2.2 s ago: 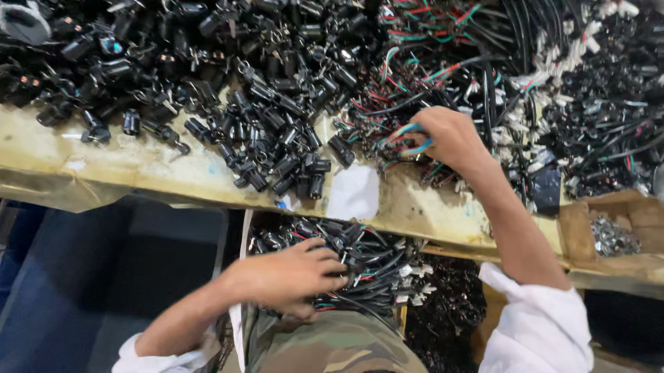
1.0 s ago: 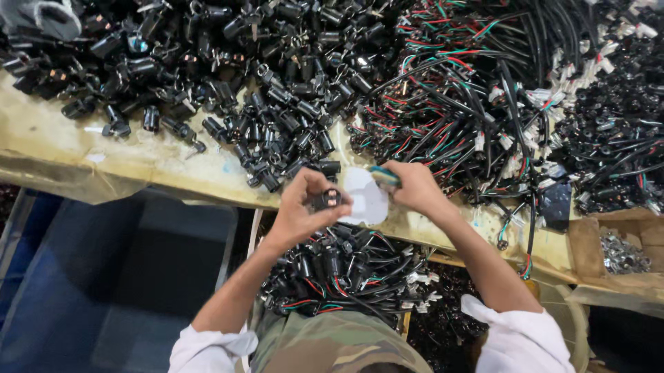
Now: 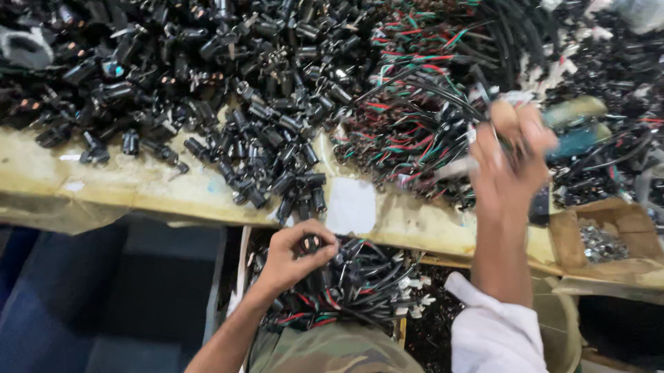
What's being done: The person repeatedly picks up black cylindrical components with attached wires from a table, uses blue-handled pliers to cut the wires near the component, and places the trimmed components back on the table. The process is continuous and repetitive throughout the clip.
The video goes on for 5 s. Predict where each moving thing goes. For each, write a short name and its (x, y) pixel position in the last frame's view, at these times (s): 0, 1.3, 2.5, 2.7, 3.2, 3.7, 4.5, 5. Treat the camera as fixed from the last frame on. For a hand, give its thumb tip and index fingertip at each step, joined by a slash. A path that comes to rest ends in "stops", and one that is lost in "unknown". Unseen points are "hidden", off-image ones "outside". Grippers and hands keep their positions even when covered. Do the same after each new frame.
blue-handled pliers: (560, 130) (424, 272) (349, 219) (361, 218) (395, 194) (378, 243) (390, 236) (387, 254)
black lock cylinder: (309, 245) (352, 287) hidden hidden hidden hidden hidden hidden
black lock cylinder: (313, 179) (313, 179) (307, 190) (308, 209) (305, 214) (342, 249) (346, 245) (333, 254)
black cable with red and green wires: (483, 93) (366, 220) hidden hidden hidden hidden hidden hidden
black cable with red and green wires: hidden hidden (387, 187) (393, 192) (410, 173) (369, 193) (378, 202) (380, 180)
left hand: (331, 253)/(329, 246) (366, 297)/(357, 283) (296, 181)/(318, 198) (307, 189)/(319, 204) (308, 199)/(315, 210) (361, 265)/(352, 253) (365, 257)/(358, 247) (353, 272)/(354, 255)
right hand: (528, 137)/(519, 155) (419, 274)/(411, 274) (347, 220)/(357, 212) (350, 227)/(357, 212) (367, 197)/(374, 193) (353, 245)/(359, 235) (374, 251)/(372, 234) (366, 275)/(362, 260)

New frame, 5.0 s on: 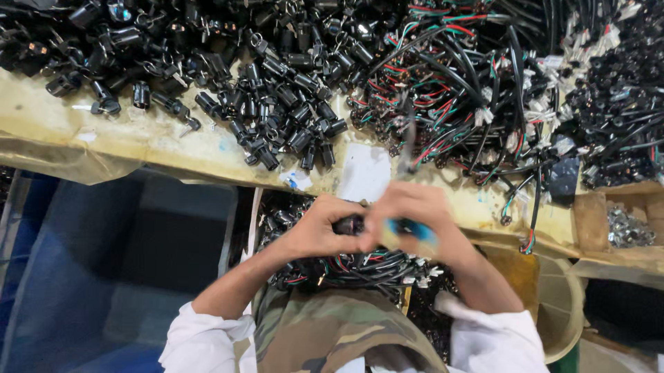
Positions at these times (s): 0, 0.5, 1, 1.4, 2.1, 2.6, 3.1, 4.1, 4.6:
blue-handled pliers: (408, 230) (428, 238) (479, 276) (491, 184) (369, 170) (371, 191) (390, 246) (448, 115) (438, 202)
black lock cylinder: (349, 225) (350, 233) (380, 290) (317, 290) hidden hidden hidden hidden hidden
black lock cylinder: (335, 128) (335, 128) (335, 128) (335, 128) (336, 124) (329, 199) (349, 249) (318, 297) hidden
black cable with red and green wires: (406, 150) (383, 182) (404, 217) (392, 261) hidden hidden hidden hidden hidden
black cable with red and green wires: hidden hidden hidden hidden hidden (391, 155) (347, 179) (382, 266) hidden
left hand: (367, 245)/(368, 227) (366, 245)/(361, 235) (385, 298)/(376, 281) (338, 294)/(356, 288) (348, 134)/(341, 117) (326, 186)/(343, 197) (368, 262)/(369, 246) (341, 309)/(357, 302) (315, 174)/(332, 162)
right hand: (383, 249)/(380, 234) (403, 250)/(404, 229) (535, 317)/(456, 294) (435, 161)/(434, 157) (360, 185)/(367, 170) (364, 191)/(374, 180) (381, 266)/(379, 242) (411, 116)/(409, 138) (395, 188)/(399, 185)

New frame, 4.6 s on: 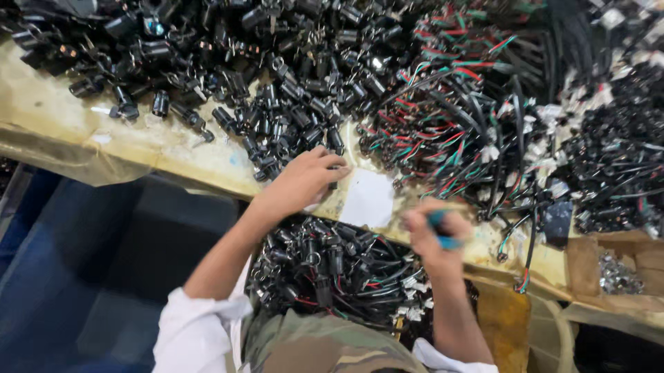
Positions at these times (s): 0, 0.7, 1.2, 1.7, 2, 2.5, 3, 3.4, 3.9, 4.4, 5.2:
blue-handled pliers: (442, 228) (361, 193) (473, 283) (396, 244) (460, 283) (442, 165) (411, 135) (418, 128) (381, 168) (362, 207) (418, 190)
black lock cylinder: (332, 172) (330, 206) (362, 251) (351, 251) (379, 302) (295, 200) (326, 277) (340, 282) hidden hidden hidden
black lock cylinder: hidden hidden hidden hidden hidden hidden hidden hidden (306, 170) (332, 173) (337, 215)
black cable with red and green wires: hidden (413, 187) (442, 220) (421, 202) (425, 229) (375, 169) (415, 248) (389, 280) hidden hidden hidden
black cable with red and green wires: hidden hidden hidden hidden hidden hidden hidden hidden hidden (398, 181) (429, 162)
left hand: (324, 194)/(341, 184) (324, 207)/(339, 212) (368, 261)/(383, 240) (366, 265)/(365, 248) (392, 313)/(377, 299) (326, 202)/(330, 182) (340, 298)/(365, 291) (332, 320)/(345, 313) (317, 172)/(305, 160) (346, 183)/(329, 159) (349, 233)/(350, 223)
right hand: (401, 212)/(405, 210) (361, 206)/(367, 190) (416, 279)/(423, 266) (372, 256)/(390, 246) (486, 307)/(435, 299) (437, 154)/(446, 149) (414, 142)/(433, 135) (407, 133)/(435, 124) (379, 163)/(389, 145) (356, 212)/(365, 204) (393, 195)/(399, 195)

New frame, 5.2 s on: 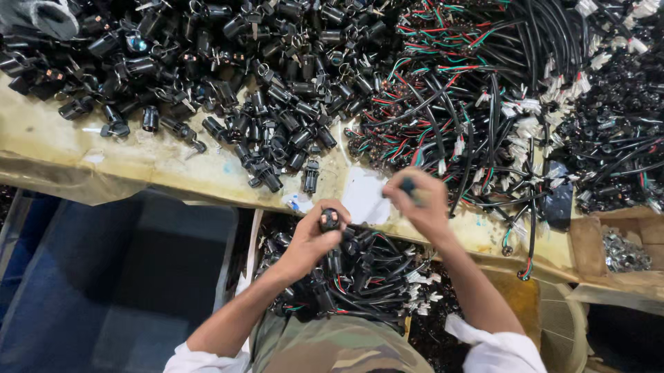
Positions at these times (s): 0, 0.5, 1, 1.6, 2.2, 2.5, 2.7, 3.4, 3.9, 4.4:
blue-handled pliers: (411, 189) (436, 238) (405, 254) (403, 258) (423, 273) (383, 244) (358, 235) (383, 222) (392, 255) (399, 252)
black lock cylinder: (330, 219) (348, 209) (366, 267) (363, 265) (325, 233) (332, 222) (330, 218) (321, 209) (346, 258) (341, 247)
black cable with red and green wires: (420, 161) (413, 197) (385, 197) (386, 202) (400, 221) (401, 207) (382, 202) (413, 195) (399, 190) (407, 192)
left hand: (343, 237)/(344, 226) (357, 221)/(364, 214) (376, 285)/(371, 267) (379, 281)/(365, 270) (329, 223)/(337, 237) (329, 210)/(340, 225) (325, 202)/(334, 210) (322, 196)/(329, 201) (359, 277)/(362, 261) (355, 260)/(354, 245)
right hand: (387, 195)/(393, 195) (397, 236)/(410, 229) (379, 273)/(387, 255) (369, 264)/(380, 256) (382, 261)/(397, 255) (354, 244)/(362, 241) (335, 237)/(340, 236) (359, 225)/(367, 221) (386, 260)/(371, 251) (356, 245)/(367, 236)

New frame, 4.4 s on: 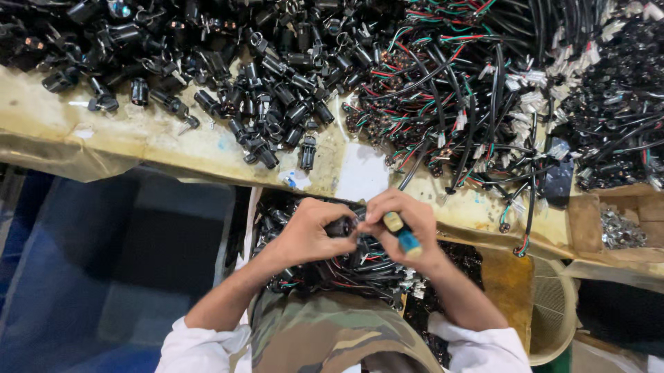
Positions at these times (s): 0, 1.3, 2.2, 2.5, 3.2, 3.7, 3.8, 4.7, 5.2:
blue-handled pliers: (402, 233) (426, 115) (363, 182) (374, 185) (384, 237) (443, 237) (440, 235) (362, 197) (350, 180)
black lock cylinder: (340, 227) (331, 259) hidden hidden hidden hidden hidden hidden hidden
black lock cylinder: (307, 154) (307, 154) (338, 191) (339, 202) (351, 255) (367, 272) (363, 268) hidden hidden
black lock cylinder: hidden hidden hidden hidden hidden hidden hidden (290, 126) (319, 160)
black cable with red and green wires: (412, 171) (375, 269) hidden hidden hidden hidden hidden hidden hidden
black cable with red and green wires: hidden hidden (407, 154) (411, 157) (354, 166) (379, 196) (376, 193) hidden hidden
black cable with red and green wires: hidden hidden hidden hidden hidden hidden hidden (394, 169) (387, 151)
left hand: (355, 240)/(354, 225) (327, 299)/(342, 282) (356, 195)/(346, 173) (334, 197)/(343, 208) (363, 265)/(361, 251) (375, 283)/(367, 270) (377, 279)/(369, 266) (318, 149)/(311, 139) (332, 166)/(317, 147)
right hand: (356, 225)/(368, 216) (409, 127)/(420, 111) (367, 190)/(367, 171) (368, 188)/(377, 176) (359, 255)/(363, 235) (474, 249)/(423, 253) (450, 248)/(412, 255) (361, 198)/(366, 187) (358, 193)/(356, 174)

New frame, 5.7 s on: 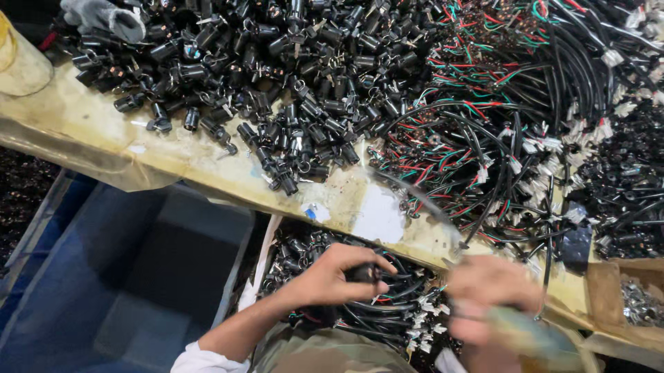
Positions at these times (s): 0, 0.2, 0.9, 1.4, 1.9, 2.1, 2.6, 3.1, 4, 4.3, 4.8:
blue-handled pliers: (519, 334) (405, 292) (458, 316) (419, 170) (375, 228) (374, 218) (408, 209) (410, 269) (413, 289) (434, 287) (453, 298)
black lock cylinder: (363, 274) (367, 290) (380, 308) (341, 284) hidden hidden hidden hidden hidden hidden hidden
black lock cylinder: hidden hidden hidden hidden (356, 149) (358, 199) (357, 246) (368, 283) (376, 300) (368, 280) (383, 299)
black cable with red and green wires: (420, 197) (379, 222) (398, 239) (393, 276) hidden hidden hidden hidden hidden hidden hidden
black cable with red and green wires: hidden hidden hidden hidden (420, 203) (420, 196) (438, 192) (383, 209) (393, 219) (402, 223) (399, 234)
left hand: (377, 289)/(383, 271) (378, 313)/(375, 294) (396, 323)/(386, 306) (338, 296)/(365, 282) (367, 164)/(359, 145) (369, 208)/(359, 184) (362, 240)/(368, 244) (380, 293)/(374, 279) (382, 311)/(379, 295) (381, 293)/(374, 280) (391, 315)/(386, 296)
right hand: (460, 317)/(464, 298) (385, 294)/(386, 280) (456, 318)/(428, 314) (403, 169)/(415, 163) (373, 234)/(375, 220) (375, 229)/(378, 208) (394, 214)/(401, 211) (379, 274)/(385, 269) (391, 292)/(391, 282) (412, 290)/(415, 274) (461, 307)/(432, 299)

